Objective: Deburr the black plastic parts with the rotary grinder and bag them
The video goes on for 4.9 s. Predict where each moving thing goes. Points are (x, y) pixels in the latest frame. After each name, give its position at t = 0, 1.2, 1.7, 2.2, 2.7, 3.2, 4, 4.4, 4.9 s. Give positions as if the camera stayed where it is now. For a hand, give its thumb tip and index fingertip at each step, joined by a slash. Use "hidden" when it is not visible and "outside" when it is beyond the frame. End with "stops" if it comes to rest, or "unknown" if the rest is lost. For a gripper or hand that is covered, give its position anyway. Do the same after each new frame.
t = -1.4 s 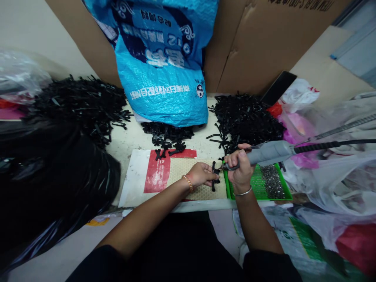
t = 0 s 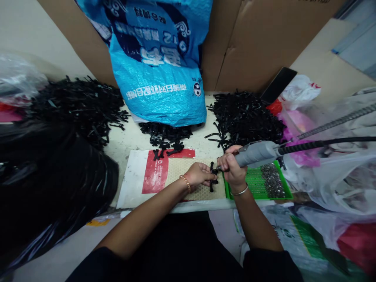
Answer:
grey corded rotary tool: (256, 154) (281, 149) (279, 149) (305, 159) (266, 163) (265, 163) (253, 165) (274, 168) (281, 151)
right hand: (228, 154)/(229, 152) (259, 147)/(260, 145) (257, 147)/(259, 146) (275, 152)/(272, 145) (239, 160)/(239, 155) (238, 160)/(238, 156) (225, 167)/(226, 164) (243, 167)/(244, 155) (259, 148)/(260, 146)

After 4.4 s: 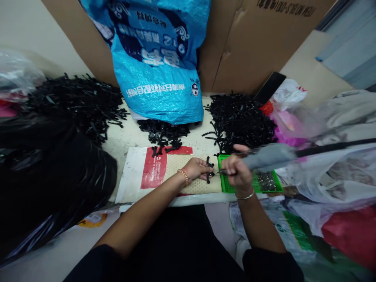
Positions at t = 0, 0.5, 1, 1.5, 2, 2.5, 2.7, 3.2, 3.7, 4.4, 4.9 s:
grey corded rotary tool: (264, 157) (270, 144) (269, 145) (267, 145) (285, 149) (258, 146) (257, 146) (258, 149) (257, 151) stops
right hand: (238, 157)/(239, 148) (253, 143)/(254, 142) (253, 143)/(254, 141) (250, 143)/(252, 142) (263, 145)/(260, 140) (231, 145)/(232, 142) (229, 145)/(231, 143) (229, 146)/(231, 143) stops

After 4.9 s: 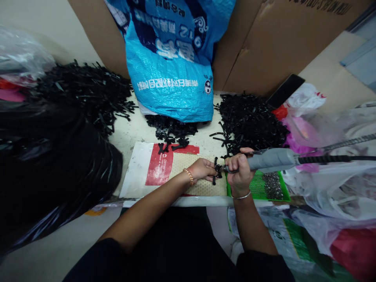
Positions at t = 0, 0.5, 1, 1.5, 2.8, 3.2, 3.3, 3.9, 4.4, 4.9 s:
grey corded rotary tool: (267, 160) (265, 161) (261, 158) (257, 155) hidden hidden hidden (280, 149) stops
black plastic bag of parts: (59, 168) (59, 168) (59, 168) (59, 168) (36, 170) (18, 166) (7, 170) outside stops
black plastic arm part: hidden hidden hidden hidden hidden hidden hidden (215, 135) (218, 132) (195, 165)
narrow black plastic strip: hidden hidden hidden hidden hidden hidden hidden hidden (122, 114) (132, 137)
left hand: (222, 175)/(220, 171) (221, 175)/(219, 172) (219, 175)/(220, 172) (220, 175)/(219, 172) outside unknown
right hand: (241, 155)/(242, 151) (238, 157)/(239, 152) (233, 157)/(235, 154) (228, 157)/(229, 155) unknown

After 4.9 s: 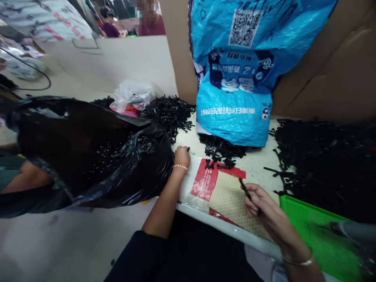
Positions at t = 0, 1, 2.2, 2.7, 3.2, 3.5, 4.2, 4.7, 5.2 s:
black plastic arm part: (247, 192) (224, 208) (200, 186) (219, 215) (216, 227) (211, 235) (206, 230) (215, 216) (217, 211)
narrow black plastic strip: (187, 150) (223, 205) hidden hidden hidden hidden hidden hidden hidden
left hand: (187, 152)/(190, 149) (226, 216)/(230, 217) (199, 184)/(206, 186) (214, 222)/(218, 225) (213, 232)/(218, 234) (210, 238)/(219, 235) (197, 256)/(205, 253) (217, 227)/(219, 228) (221, 217)/(219, 219)
right hand: (252, 193)/(244, 190) (230, 220)/(228, 210) unknown

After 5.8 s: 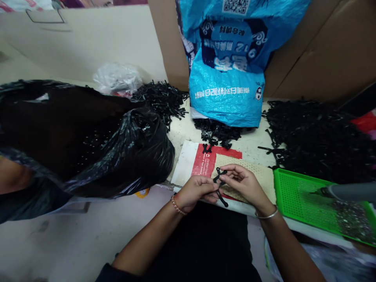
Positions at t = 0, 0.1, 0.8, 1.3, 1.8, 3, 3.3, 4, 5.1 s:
grey corded rotary tool: (354, 192) (354, 192) (354, 192) (354, 192) (354, 192) outside outside outside outside
black plastic arm part: (220, 186) (219, 186) (217, 182) (212, 182) (230, 185) (262, 183) stops
left hand: (222, 186)/(220, 191) (222, 186)/(220, 190) (218, 182)/(215, 182) (216, 183)/(214, 181) (240, 194)/(237, 189) (269, 184)/(264, 182) (271, 184)/(265, 182) (270, 186)/(266, 184) (275, 186)/(267, 184)
right hand: (222, 177)/(220, 169) (221, 177)/(219, 169) (219, 175)/(220, 168) (220, 191)/(221, 181) (236, 195)/(236, 185) (357, 172)/(352, 170) (352, 169)/(347, 169) (344, 169)/(342, 168) (344, 169)/(343, 168)

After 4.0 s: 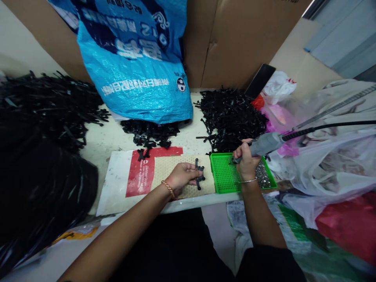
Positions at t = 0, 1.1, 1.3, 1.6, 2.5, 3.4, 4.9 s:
grey corded rotary tool: (263, 145) (263, 145) (263, 145) (264, 145) (265, 152) (244, 148) (236, 116)
right hand: (244, 143)/(245, 142) (244, 143)/(245, 142) (244, 143)/(245, 142) (244, 143)/(245, 142) (246, 148)/(240, 142) (221, 148)/(220, 144) (205, 151)/(208, 145)

